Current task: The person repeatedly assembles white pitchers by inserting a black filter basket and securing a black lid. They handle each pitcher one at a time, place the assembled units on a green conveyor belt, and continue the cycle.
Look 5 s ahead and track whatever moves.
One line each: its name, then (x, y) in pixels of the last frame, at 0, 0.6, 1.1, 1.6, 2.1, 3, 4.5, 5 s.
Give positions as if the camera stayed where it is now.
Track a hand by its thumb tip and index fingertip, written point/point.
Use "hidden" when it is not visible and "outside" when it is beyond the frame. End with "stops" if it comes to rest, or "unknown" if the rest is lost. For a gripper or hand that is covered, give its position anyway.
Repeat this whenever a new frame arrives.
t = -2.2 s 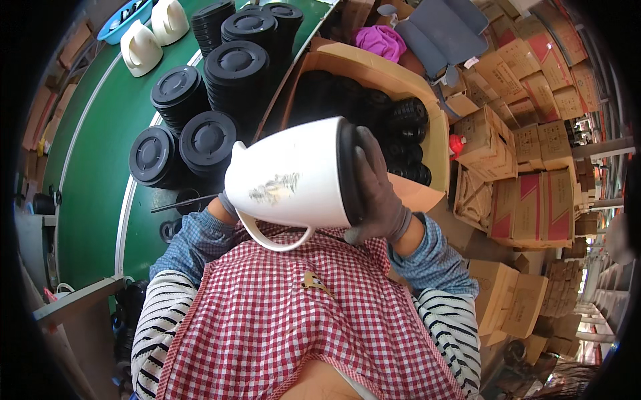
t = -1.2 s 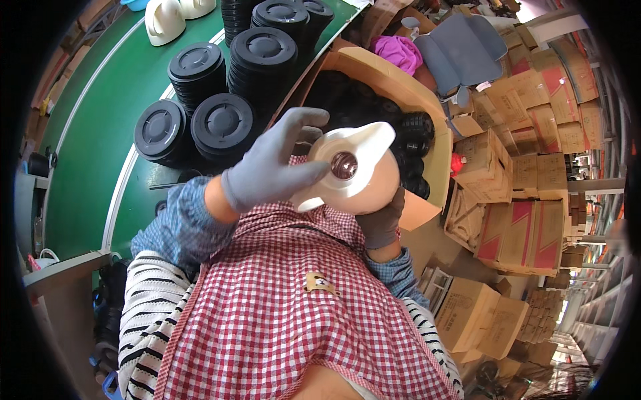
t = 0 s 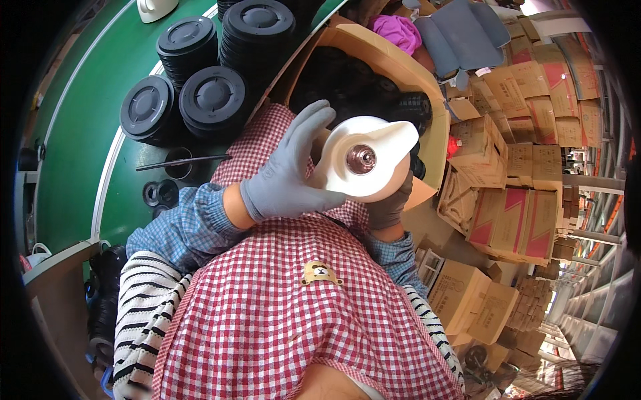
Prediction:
white pitcher with feather print: (366, 160) (333, 185) (327, 189) stops
round black screw-on base: hidden (341, 169) (349, 185) (354, 185) (354, 185) (347, 174) (338, 178) (336, 179)
metal socket wrench with T-bar handle: (179, 162) (179, 162) (184, 163) (213, 161) (382, 167) (368, 164) (348, 167) (344, 168)
left hand: (337, 198)/(337, 116) (320, 156)/(345, 138) (197, 169)/(195, 154) (205, 158)/(207, 147) (338, 140)/(347, 131) (352, 136)/(350, 137) (315, 187)/(327, 155) (318, 152)/(345, 140)
right hand: (393, 170)/(384, 148) (348, 213)/(340, 177) (359, 198)/(360, 165) (357, 163)/(354, 123) (388, 185)/(386, 168) (359, 209)/(374, 162) (332, 171)/(344, 153) (356, 195)/(352, 158)

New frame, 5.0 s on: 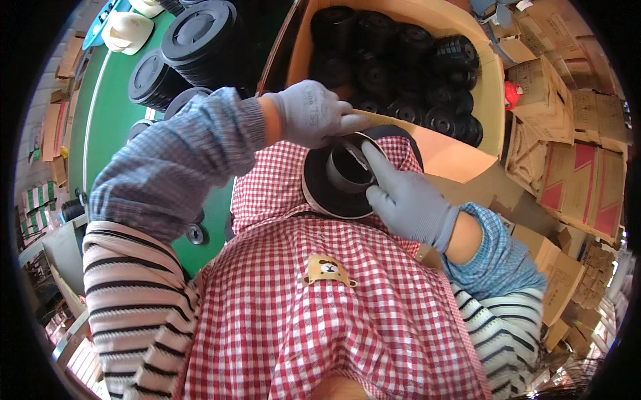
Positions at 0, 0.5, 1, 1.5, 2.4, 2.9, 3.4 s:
white pitcher with feather print: (340, 182) (339, 179) (303, 173) (75, 147) (130, 55) stops
round black screw-on base: (346, 176) (346, 163) (287, 207) (130, 146) hidden hidden hidden
metal socket wrench with T-bar handle: (352, 163) (430, 152) (381, 148) (244, 167) (214, 170) stops
left hand: (330, 140)/(361, 120) (360, 131)/(367, 126) (297, 129)/(293, 122) (75, 202)/(74, 194) (136, 75)/(133, 82) (91, 170)/(80, 179) (108, 271)/(103, 284)
right hand: (373, 192)/(368, 143) (437, 181)/(440, 148) (384, 182)/(392, 149) (277, 169)/(256, 157) (365, 144)/(362, 125) (383, 127)/(379, 113) (399, 128)/(388, 116)

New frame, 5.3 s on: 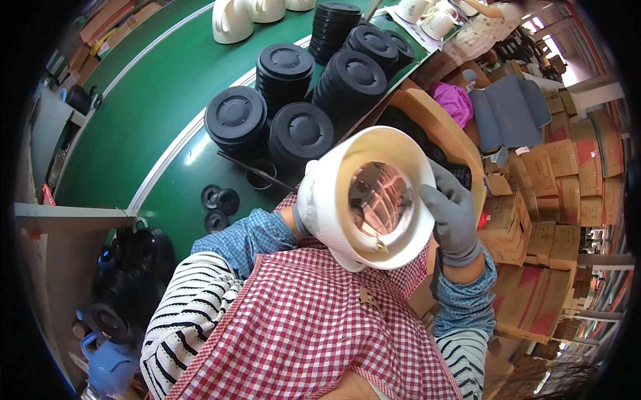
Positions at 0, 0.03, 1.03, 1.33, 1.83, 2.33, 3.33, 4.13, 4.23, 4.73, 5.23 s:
white pitcher with feather print: (363, 198) (358, 196) (272, 177) (326, 184) (352, 201) (358, 202) (360, 202) (363, 182) (363, 190) (369, 208) (381, 191)
round black screw-on base: (302, 130) (302, 130) (377, 114) (388, 180) (410, 203) (416, 203) (422, 205) (428, 190) (426, 198) (431, 222) (443, 205)
left hand: (361, 197)/(382, 189) (357, 195)/(379, 187) (250, 179)/(273, 160) (313, 172)/(335, 168) (340, 175)/(357, 176) (342, 164)/(366, 172) (341, 166)/(366, 175) (320, 149)/(352, 158) (323, 152)/(354, 162) (326, 155)/(364, 173) (341, 177)/(359, 166)
right hand: (428, 191)/(413, 160) (420, 187)/(406, 157) (376, 145)/(376, 68) (386, 241)/(390, 130) (400, 256)/(409, 165) (409, 256)/(414, 173) (411, 254)/(426, 169) (439, 189)/(426, 151) (414, 248)/(436, 160) (405, 270)/(428, 199) (446, 199)/(429, 165)

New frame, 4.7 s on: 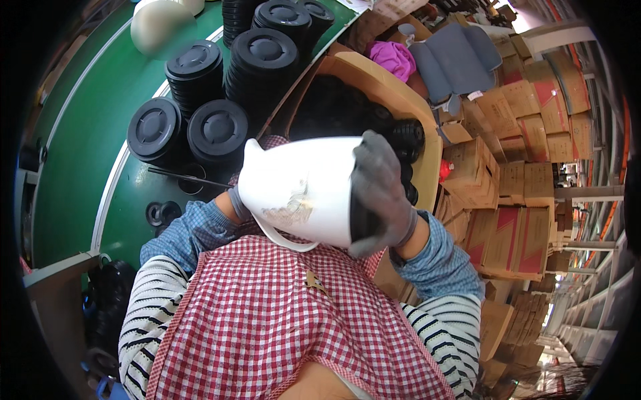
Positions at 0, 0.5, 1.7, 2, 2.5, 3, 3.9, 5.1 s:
white pitcher with feather print: (299, 191) (311, 169) (362, 183) (374, 196) (374, 203) (356, 196) (338, 208) (338, 208)
round black screw-on base: (363, 197) (383, 170) hidden hidden hidden (405, 197) (349, 199) (344, 197)
metal socket wrench with T-bar handle: (191, 178) (191, 178) (191, 178) (191, 178) (191, 178) (191, 178) (187, 181) (352, 185)
left hand: (252, 144)/(298, 152) (269, 164)/(289, 146) (332, 233)/(339, 174) (347, 248)/(350, 206) (349, 248)/(354, 210) (333, 174)/(324, 155) (169, 185)/(169, 177) (342, 165)/(350, 162)
right hand: (348, 253)/(351, 172) (382, 164)/(362, 129) (407, 197)/(387, 162) (397, 197)/(376, 164) (396, 197)/(375, 167) (413, 186)/(408, 164) (378, 201)/(386, 181) (369, 213)/(374, 188)

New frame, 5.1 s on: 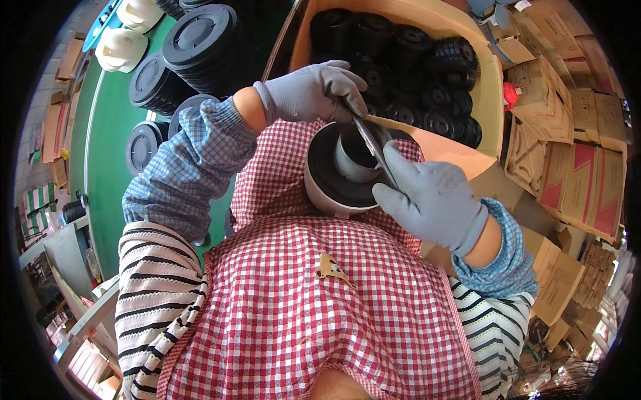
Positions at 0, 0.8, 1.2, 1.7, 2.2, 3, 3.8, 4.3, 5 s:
white pitcher with feather print: (344, 180) (344, 180) (344, 180) (344, 180) (344, 180) (325, 167) (85, 116) (101, 84) (104, 88)
white pitcher with feather print: hidden hidden hidden hidden hidden hidden (108, 286) (108, 286) (99, 299)
round black screw-on base: (353, 165) (352, 167) (351, 167) (360, 183) (346, 174) (311, 109) hidden hidden hidden
metal socket wrench with T-bar handle: (363, 147) (356, 150) (365, 150) (364, 163) (360, 154) (426, 135) (196, 196) (184, 203) (164, 214)
left hand: (348, 121)/(358, 114) (359, 91)/(367, 78) (397, 244)/(405, 224) (353, 178)/(355, 123) (357, 115)/(353, 111) (300, 185)/(316, 175) (95, 120)/(90, 124) (118, 81)/(108, 92) (111, 273)/(108, 283)
right hand: (380, 188)/(392, 147) (389, 155)/(351, 92) (352, 108)/(332, 96) (366, 156)/(366, 124) (373, 194)/(363, 124) (430, 153)/(434, 116) (233, 191)/(212, 178) (331, 142)/(322, 128) (340, 123)/(333, 108)

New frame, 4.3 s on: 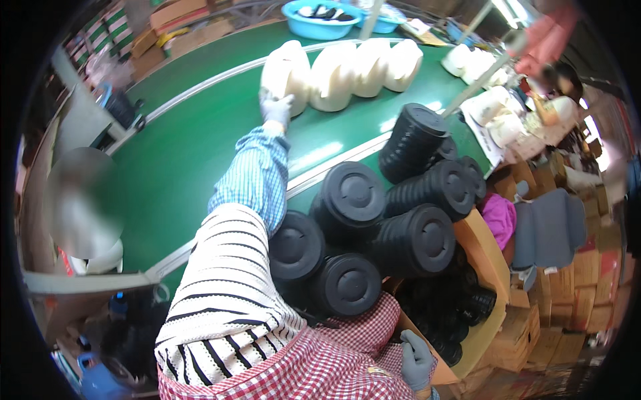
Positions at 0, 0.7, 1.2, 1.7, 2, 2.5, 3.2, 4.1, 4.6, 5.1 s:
white pitcher with feather print: (285, 78) (289, 91) stops
white pitcher with feather print: (96, 256) (73, 248) (111, 196) (453, 318) (379, 336) (246, 338) (292, 319) (347, 344) (347, 346) (369, 332)
round black screw-on base: (352, 286) (352, 286) (352, 286) (352, 286) (352, 286) (347, 277) (400, 331) (402, 384) (407, 393) (435, 374)
left hand: (290, 95)/(269, 84) (97, 216)/(85, 216) (169, 153)/(174, 126) (353, 356)/(370, 331) unknown
right hand: (407, 345)/(407, 333) (416, 334)/(417, 320) (416, 322)/(422, 279) (501, 377)/(500, 338) (441, 391)/(430, 354) (340, 309)/(342, 248) (375, 373)/(403, 294) outside/(409, 370) outside/(422, 386) (429, 393)/(445, 336)

